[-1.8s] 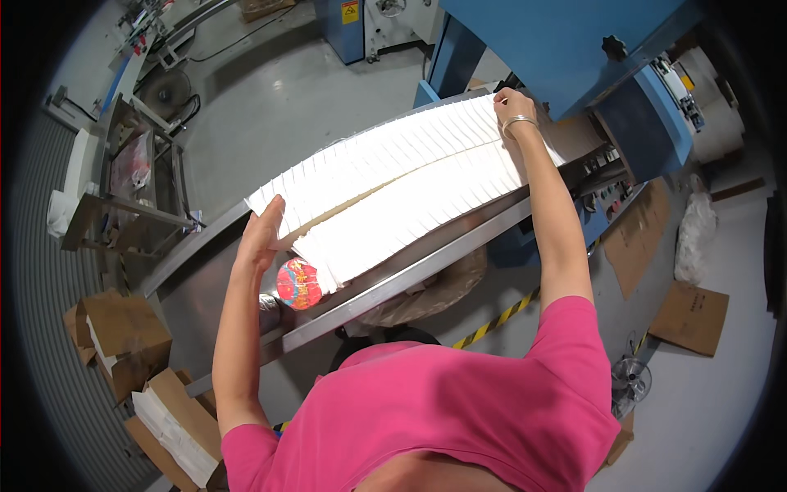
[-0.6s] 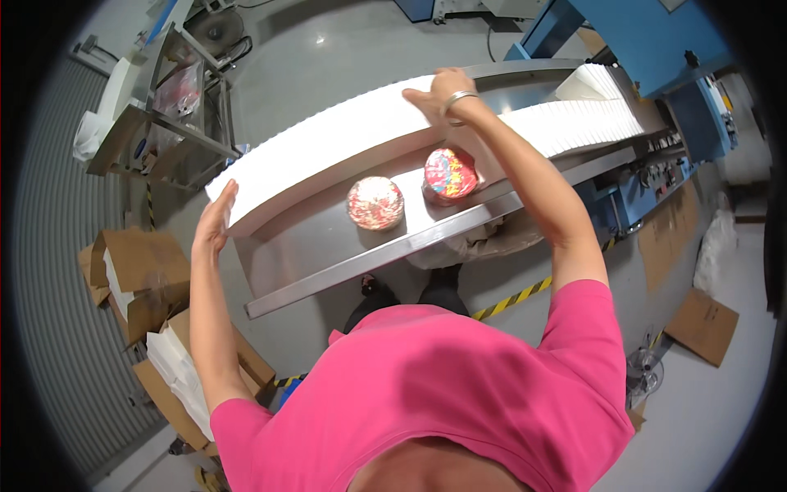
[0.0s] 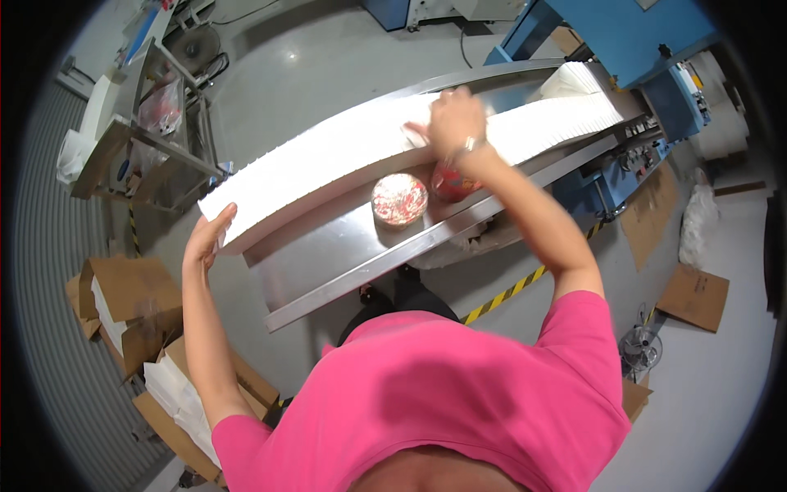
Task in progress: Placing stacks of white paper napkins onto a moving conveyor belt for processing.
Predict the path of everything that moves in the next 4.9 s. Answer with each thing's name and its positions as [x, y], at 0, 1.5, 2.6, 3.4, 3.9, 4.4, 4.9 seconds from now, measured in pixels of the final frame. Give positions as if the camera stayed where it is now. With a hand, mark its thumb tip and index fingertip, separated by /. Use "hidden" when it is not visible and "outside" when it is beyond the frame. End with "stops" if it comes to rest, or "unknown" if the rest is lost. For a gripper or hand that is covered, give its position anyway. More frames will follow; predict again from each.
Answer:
long row of white napkins: [320, 164] [321, 171] [333, 167] [294, 178] [257, 206] [186, 165] [200, 41]
clear jar with patterned lid: [400, 202] [540, 74] [546, 84] [546, 84] [546, 84] [546, 84] hidden
left hand: [232, 206]/[230, 202] [215, 222]/[212, 217] [216, 217]/[218, 217] [235, 213]/[237, 203] [199, 243]/[194, 221] [141, 199]/[145, 174] [152, 70]/[160, 57]
right hand: [407, 134]/[439, 117] [547, 67]/[541, 66] [472, 83]/[499, 101] [369, 134]/[392, 137] [340, 177]/[345, 165] [266, 162]/[285, 137] [271, 33]/[296, 15]

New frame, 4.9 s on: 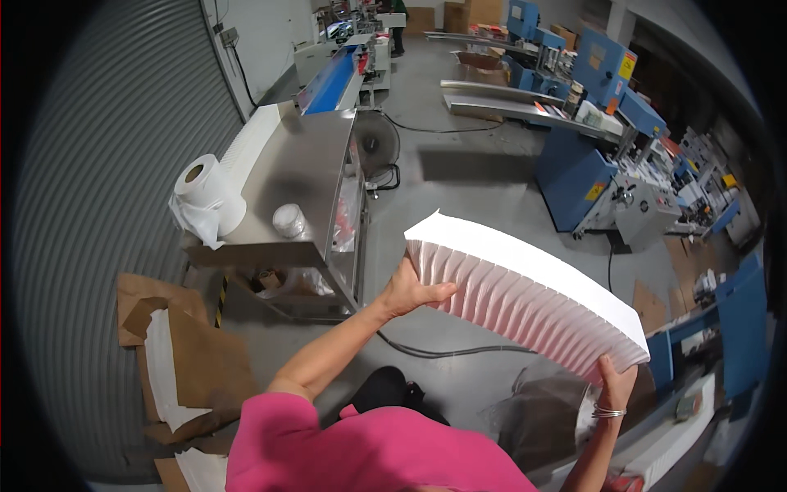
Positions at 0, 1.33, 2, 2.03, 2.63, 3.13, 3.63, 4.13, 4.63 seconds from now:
long row of white napkins: [526, 293] [316, 159] [313, 156] [314, 154] [314, 158] [320, 174] [316, 156] [315, 156] [319, 177]
small white napkin stack: hidden hidden hidden hidden hidden [315, 112] [325, 88] stops
small white napkin stack: hidden hidden hidden hidden hidden hidden [324, 118] [321, 97] [321, 97]
left hand: [452, 289]/[446, 245] [292, 180]/[282, 203] [294, 184]/[285, 209] [295, 183]/[285, 207] [298, 187]/[287, 214] [299, 187]/[288, 215] stops
right hand: [602, 357]/[619, 338] [333, 128]/[342, 135] [320, 126]/[324, 131] [318, 123]/[322, 129] [316, 127]/[318, 135] [321, 116]/[323, 128] stops

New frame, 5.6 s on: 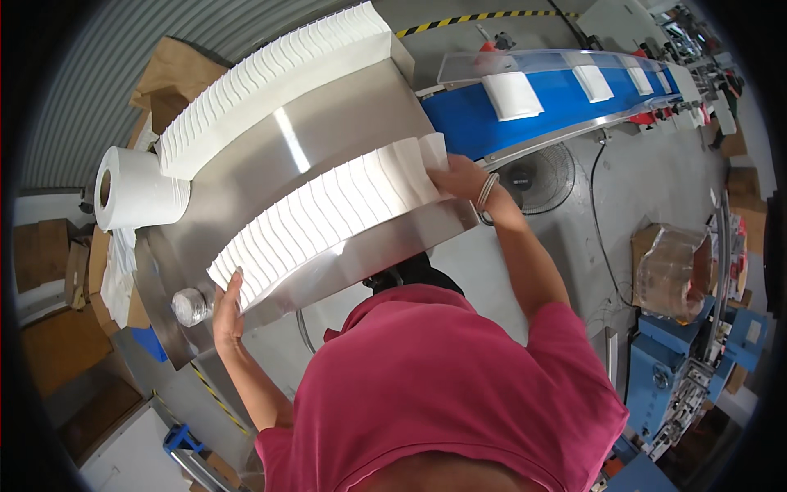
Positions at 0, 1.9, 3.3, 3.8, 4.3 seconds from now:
long row of white napkins: [326, 213] [341, 203] [354, 195] stops
left hand: [236, 274]/[231, 263] [263, 258]/[250, 245] [279, 239]/[268, 230] [290, 236]/[273, 224] [294, 229]/[278, 218]
right hand: [427, 166]/[431, 170] [429, 149]/[426, 156] [435, 142]/[428, 148] [446, 134]/[433, 147] [462, 126]/[450, 138]

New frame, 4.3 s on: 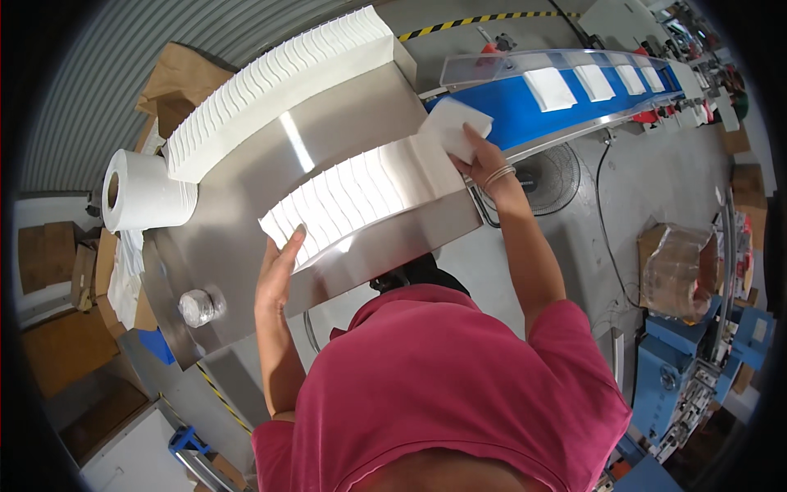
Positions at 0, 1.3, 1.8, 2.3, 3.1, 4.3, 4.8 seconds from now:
long row of white napkins: [360, 193] [372, 188] [378, 184] [380, 184] [382, 184] [396, 175] [395, 175]
small white napkin stack: [455, 127] [655, 83] [655, 83] [655, 83] hidden hidden hidden
small white napkin stack: hidden [453, 152] [650, 79] stops
small white napkin stack: hidden hidden hidden [467, 119] [629, 81] stops
small white napkin stack: hidden hidden hidden hidden [463, 120] [578, 85] [578, 85]
left hand: [300, 231]/[285, 221] [325, 222]/[299, 219] [331, 217]/[299, 222] [336, 213]/[306, 212] [343, 207]/[310, 210] [368, 196]/[325, 202] [377, 192]/[334, 195]
right hand: [465, 129]/[453, 140] [442, 164]/[443, 155] [441, 139]/[433, 148] [468, 132]/[458, 135] [465, 127]/[452, 137] [442, 137]/[436, 144] [438, 139]/[428, 150]

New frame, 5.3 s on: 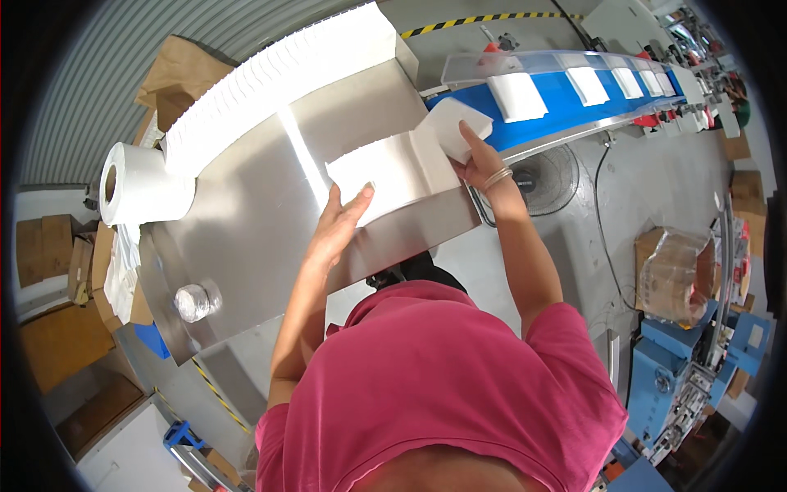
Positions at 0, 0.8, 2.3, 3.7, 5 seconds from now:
long row of white napkins: [391, 173] [389, 176] [417, 167] [404, 171] [370, 166]
small white napkin stack: [455, 128] [501, 99] hidden hidden hidden
small white napkin stack: hidden hidden [472, 105] [601, 82] hidden
small white napkin stack: hidden hidden hidden [449, 134] [552, 88]
left hand: [373, 188]/[331, 190] [382, 187]/[350, 182] [401, 176]/[369, 173] [401, 171]/[381, 165] [370, 205]/[376, 162]
right hand: [459, 127]/[447, 138] [428, 166]/[437, 167] [462, 133]/[449, 137] [458, 131]/[451, 135] [402, 164]/[386, 152]

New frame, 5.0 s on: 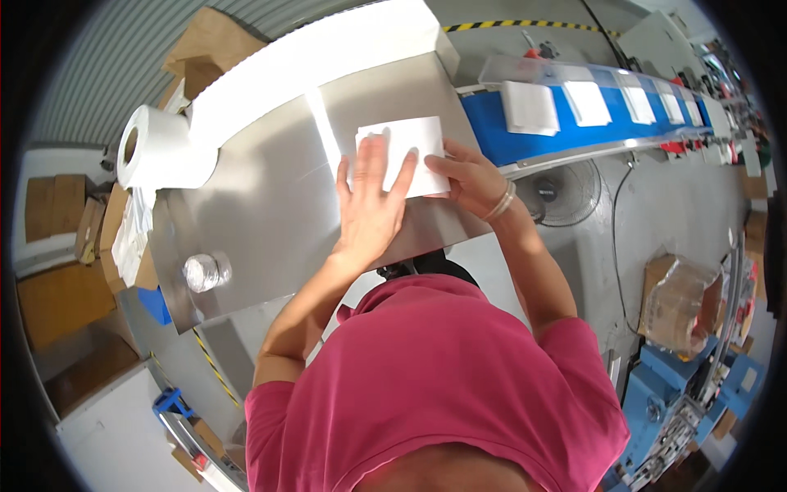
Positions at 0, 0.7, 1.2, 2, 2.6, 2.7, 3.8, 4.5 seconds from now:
long row of white napkins: [401, 156] [332, 185] [451, 142] [621, 105] [634, 98] [634, 98] hidden hidden
long row of white napkins: [310, 59] [310, 59] [310, 59] [310, 59] [308, 57] [308, 56] [322, 56] [315, 155]
left hand: [394, 195]/[406, 153] [297, 212]/[298, 186] [386, 178]/[378, 165] [369, 189]/[364, 185] [215, 112]/[204, 115] [215, 108]/[203, 111] [244, 81]/[245, 96] [223, 192]/[202, 190]
right hand: [431, 158]/[416, 145] [391, 182]/[374, 137] [469, 134]/[463, 125] [599, 78]/[617, 78] [433, 16]/[451, 12] [435, 15]/[453, 11] [417, 14]/[440, 15] [395, 127]/[445, 97]

